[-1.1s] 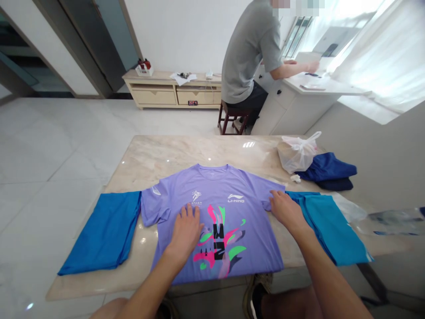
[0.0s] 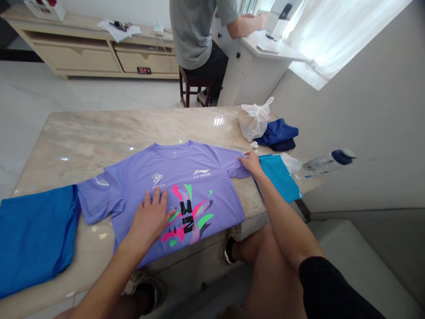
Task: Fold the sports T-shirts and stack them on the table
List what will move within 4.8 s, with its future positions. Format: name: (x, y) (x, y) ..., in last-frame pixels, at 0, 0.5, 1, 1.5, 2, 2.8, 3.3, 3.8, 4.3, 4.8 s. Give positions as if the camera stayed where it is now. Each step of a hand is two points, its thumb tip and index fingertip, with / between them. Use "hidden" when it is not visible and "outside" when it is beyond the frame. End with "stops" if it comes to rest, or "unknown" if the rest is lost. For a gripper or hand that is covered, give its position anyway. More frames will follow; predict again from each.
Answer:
left hand: (170, 208)/(165, 191) (169, 202)/(165, 189) (168, 206)/(165, 191) (169, 206)/(166, 191) (169, 207)/(166, 192) (169, 206)/(166, 193) (175, 202)/(172, 186) (187, 205)/(183, 185) (178, 205)/(167, 187) (177, 206)/(167, 189)
right hand: (239, 158)/(244, 155) (234, 154)/(234, 141) (219, 160)/(213, 158) (199, 170)/(201, 172) (191, 168)/(192, 170) (189, 169)/(191, 170) (203, 155)/(200, 156) (221, 184)/(223, 183) (201, 177)/(203, 172) (198, 177)/(204, 175)

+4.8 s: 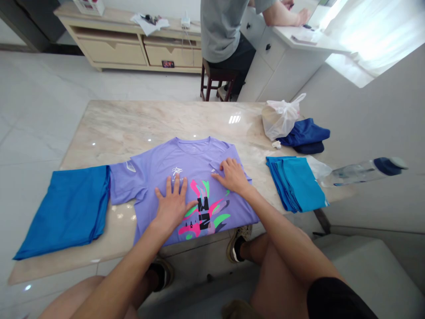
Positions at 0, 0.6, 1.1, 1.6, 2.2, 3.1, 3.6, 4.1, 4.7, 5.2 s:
purple sports T-shirt: (193, 185) (191, 186) (194, 188) (197, 188) (198, 192) (193, 194) stops
left hand: (194, 197)/(186, 179) (193, 200)/(185, 181) (193, 199)/(185, 180) (191, 199)/(183, 177) (190, 199)/(180, 174) (187, 205)/(177, 178) (187, 203)/(177, 178) (193, 206)/(186, 179) (187, 212)/(187, 183) (189, 213)/(187, 184)
right hand: (215, 171)/(222, 169) (261, 147)/(257, 154) (249, 160)/(254, 160) (271, 172)/(273, 173) (243, 165)/(248, 163) (218, 156)/(222, 147) (219, 155)/(224, 145) (214, 161)/(214, 149) (217, 156)/(216, 149) (212, 159)/(214, 148)

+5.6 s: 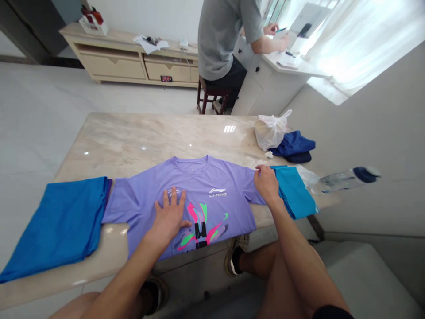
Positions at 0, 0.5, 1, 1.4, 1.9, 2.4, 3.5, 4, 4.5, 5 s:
left hand: (185, 221)/(184, 192) (185, 218)/(183, 190) (187, 222)/(184, 190) (186, 223)/(183, 191) (187, 224)/(184, 191) (187, 224)/(183, 191) (186, 223)/(182, 192) (127, 194)/(123, 184) (121, 198)/(120, 193) (156, 185)/(159, 176)
right hand: (255, 170)/(254, 167) (259, 176)/(259, 172) (257, 165)/(258, 164) (223, 160)/(224, 156) (214, 207)/(216, 206) (210, 176)/(208, 173) (204, 196)/(202, 179) (205, 189)/(203, 176) (198, 183)/(196, 172) (217, 173)/(216, 168)

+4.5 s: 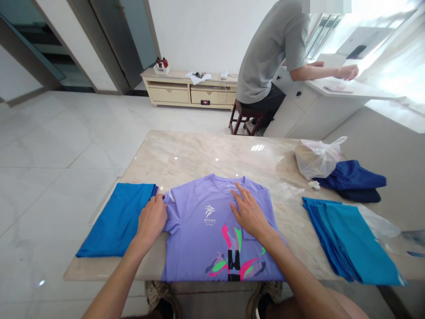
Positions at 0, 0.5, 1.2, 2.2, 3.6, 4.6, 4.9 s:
purple sports T-shirt: (224, 228) (229, 228) (229, 226) (230, 225) (231, 226) (225, 212) (227, 183)
left hand: (164, 204)/(163, 199) (195, 199)/(198, 190) (213, 237)/(213, 227) (225, 204)/(223, 205) (207, 220)/(211, 204) (200, 164)/(195, 160) (199, 133)/(198, 129)
right hand: (232, 203)/(231, 192) (254, 197)/(252, 190) (248, 196)/(248, 200) (253, 213)/(252, 215) (255, 209)/(246, 206) (250, 165)/(254, 161) (259, 132)/(259, 132)

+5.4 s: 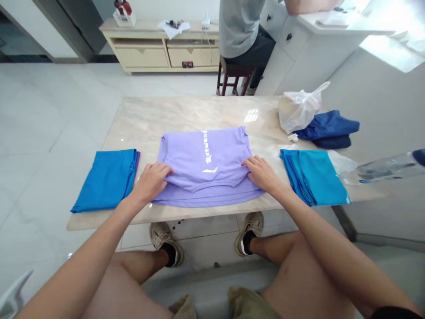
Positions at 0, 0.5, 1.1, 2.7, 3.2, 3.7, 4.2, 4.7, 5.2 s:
purple sports T-shirt: (206, 167) (205, 166) (206, 169) (204, 189) (201, 186) (203, 182) (211, 183) (208, 186) (181, 189)
left hand: (163, 179)/(173, 176) (166, 179)/(172, 181) (169, 196)/(168, 198) unknown
right hand: (251, 171)/(241, 169) (246, 173)/(240, 176) (248, 192)/(248, 194) (253, 146)/(253, 148) (251, 142)/(249, 145) (261, 149)/(260, 152) (260, 154)/(260, 161) (245, 146)/(249, 152) (195, 142)/(194, 148)

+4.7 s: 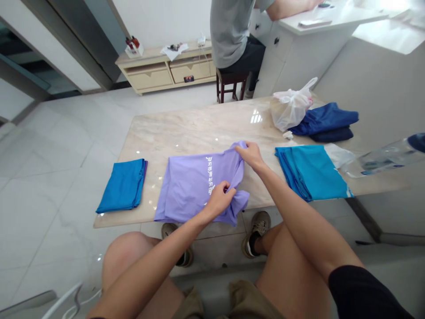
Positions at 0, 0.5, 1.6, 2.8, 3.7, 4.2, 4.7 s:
purple sports T-shirt: (203, 186) (180, 190) (180, 193) (182, 194) (189, 196) (197, 188) (192, 185)
left hand: (233, 191)/(230, 193) (183, 200)/(187, 194) (148, 200)/(154, 199) (171, 159)/(173, 163) (178, 180)/(174, 183) (175, 180)/(173, 184) (180, 193)/(174, 194)
right hand: (236, 148)/(240, 153) (189, 149)/(190, 153) (176, 158)/(178, 156) (193, 181)/(190, 178) (212, 165)/(211, 164) (220, 165)/(220, 169) (209, 201)/(214, 196)

